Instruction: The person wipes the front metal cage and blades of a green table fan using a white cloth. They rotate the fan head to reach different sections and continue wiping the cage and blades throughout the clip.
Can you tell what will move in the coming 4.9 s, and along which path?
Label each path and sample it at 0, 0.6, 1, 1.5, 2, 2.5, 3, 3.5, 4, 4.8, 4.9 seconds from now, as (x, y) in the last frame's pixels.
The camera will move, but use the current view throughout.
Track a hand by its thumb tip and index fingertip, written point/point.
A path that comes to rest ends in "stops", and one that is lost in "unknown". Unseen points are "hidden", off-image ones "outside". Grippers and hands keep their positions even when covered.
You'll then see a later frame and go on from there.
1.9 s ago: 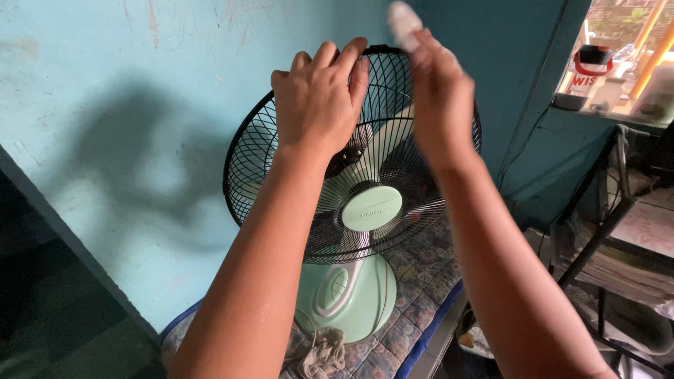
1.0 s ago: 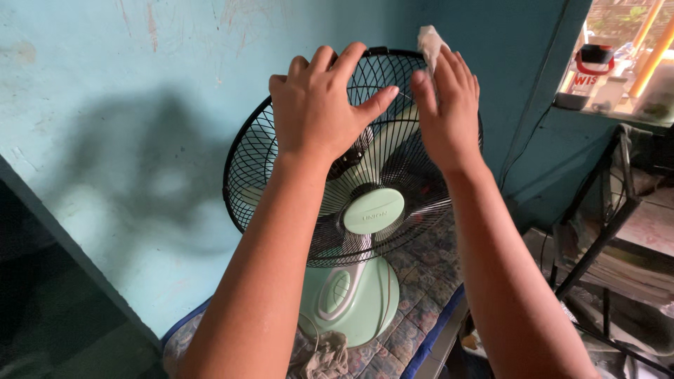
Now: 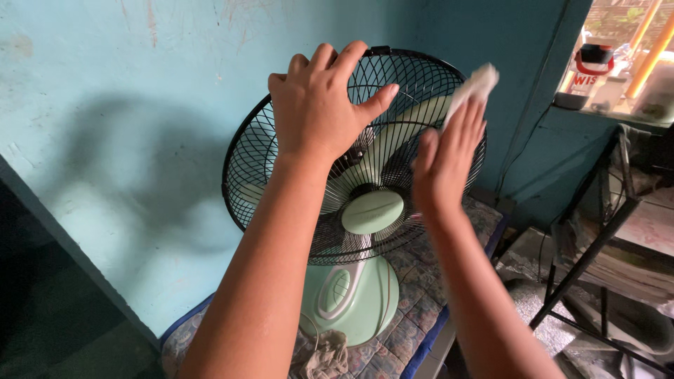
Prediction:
white cloth: (474, 86) (467, 81) (481, 79) (431, 138) (430, 145) (478, 107) (492, 117) (419, 221) (459, 152) (496, 87) (499, 103)
left hand: (394, 88)/(355, 49) (392, 86)/(355, 44) (392, 87)/(352, 49) (394, 85)/(357, 47) (394, 89)/(357, 46) (392, 89)/(354, 48) (387, 88)/(350, 50) (387, 86)/(356, 44) (412, 99)/(383, 45) (416, 100)/(388, 44) (417, 103)/(388, 46)
right hand: (433, 129)/(467, 95) (441, 122)/(461, 88) (459, 115)/(482, 84) (408, 176)/(429, 146) (402, 179)/(426, 150) (456, 135)/(477, 109) (476, 132)/(493, 106) (443, 235)/(423, 231) (431, 171)/(452, 149) (484, 112)/(485, 94) (475, 128)/(484, 106)

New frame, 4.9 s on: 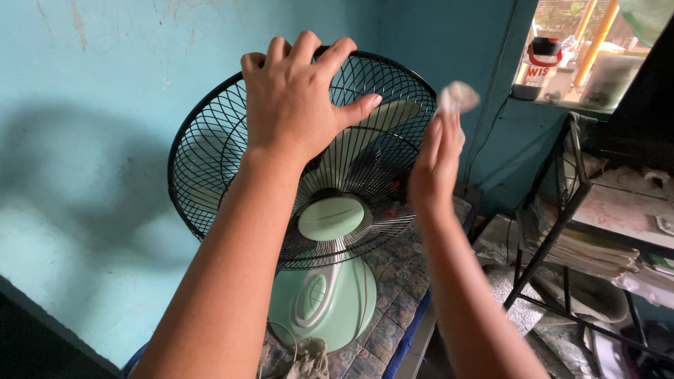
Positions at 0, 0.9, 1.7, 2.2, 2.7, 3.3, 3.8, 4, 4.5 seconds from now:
white cloth: (456, 99) (446, 177) (458, 137) (409, 197) (461, 146) (433, 193) (452, 171) (443, 194) (457, 162)
right hand: (435, 125)/(443, 102) (431, 191)/(424, 176) (444, 146)/(449, 132) (390, 213)/(405, 190) (457, 150)/(448, 141) (418, 198)/(402, 193) (450, 175)/(437, 160) (445, 202)/(436, 189) (458, 170)/(448, 155)

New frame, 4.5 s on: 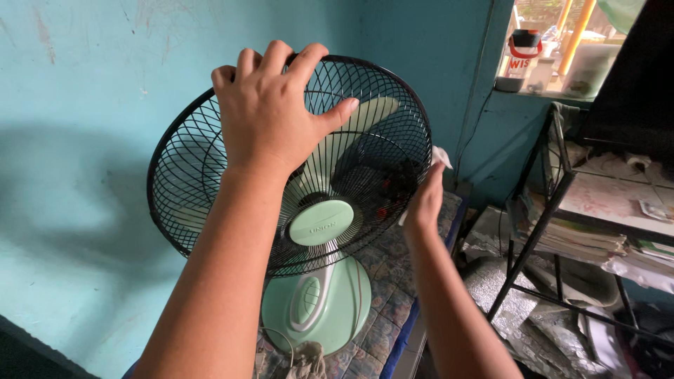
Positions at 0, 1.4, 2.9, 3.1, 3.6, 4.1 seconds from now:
white cloth: (439, 159) (382, 76) (453, 128) (404, 70) (445, 152) (433, 131)
right hand: (441, 168)/(431, 153) (379, 118)/(374, 92) (441, 127)/(442, 125) (400, 95)/(404, 89) (440, 159)/(442, 163) (442, 135)/(432, 129)

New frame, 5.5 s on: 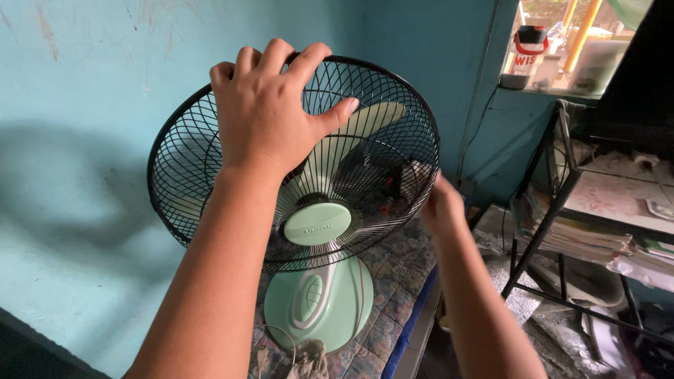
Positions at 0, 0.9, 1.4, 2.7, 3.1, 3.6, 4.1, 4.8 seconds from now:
white cloth: (421, 177) (412, 181) (422, 185) (391, 213) (388, 215) (310, 218) (362, 217) (329, 247)
left hand: (351, 106)/(318, 54) (353, 104)/(318, 53) (350, 106)/(314, 54) (351, 98)/(314, 46) (350, 94)/(313, 48) stops
right hand: (438, 176)/(420, 174) (441, 168)/(414, 171) (440, 173)/(429, 174) (385, 213)/(388, 208) (382, 214)/(383, 209) (314, 233)/(308, 214) (356, 222)/(355, 209) (330, 259)/(329, 247)

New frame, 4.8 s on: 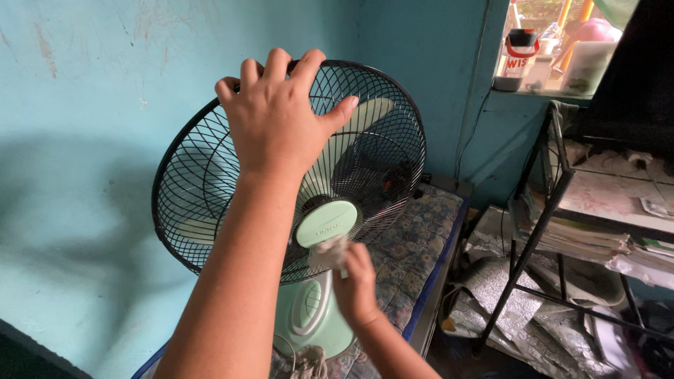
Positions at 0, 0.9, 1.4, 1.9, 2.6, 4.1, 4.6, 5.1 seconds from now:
white cloth: (331, 253) (354, 232) (340, 216) (367, 158) (364, 89) (364, 127) (296, 101) (291, 108)
left hand: (351, 101)/(312, 61) (348, 102)/(310, 61) (351, 102)/(312, 60) (351, 102)/(312, 60) (350, 87)/(323, 35) (344, 147)/(341, 111) (280, 105)/(267, 90) (296, 130)/(295, 110)
right hand: (333, 264)/(331, 253) (347, 241)/(352, 233) (334, 230)/(338, 221) (356, 179)/(362, 171) (359, 111)/(367, 91) (416, 56)/(392, 60) (393, 62)/(386, 84) (399, 64)/(388, 85)

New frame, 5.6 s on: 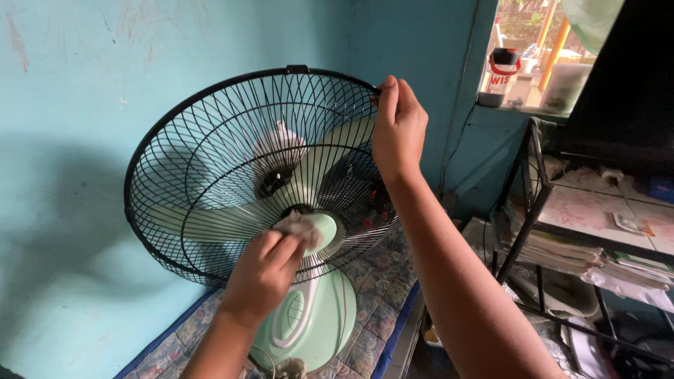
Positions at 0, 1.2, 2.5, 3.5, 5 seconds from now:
white cloth: (298, 230) (288, 238) (144, 198) (184, 262) (317, 104)
left hand: (306, 248)/(308, 234) (296, 248)/(301, 234) (133, 210)/(140, 198) (190, 273)/(190, 274) (310, 101)/(299, 92)

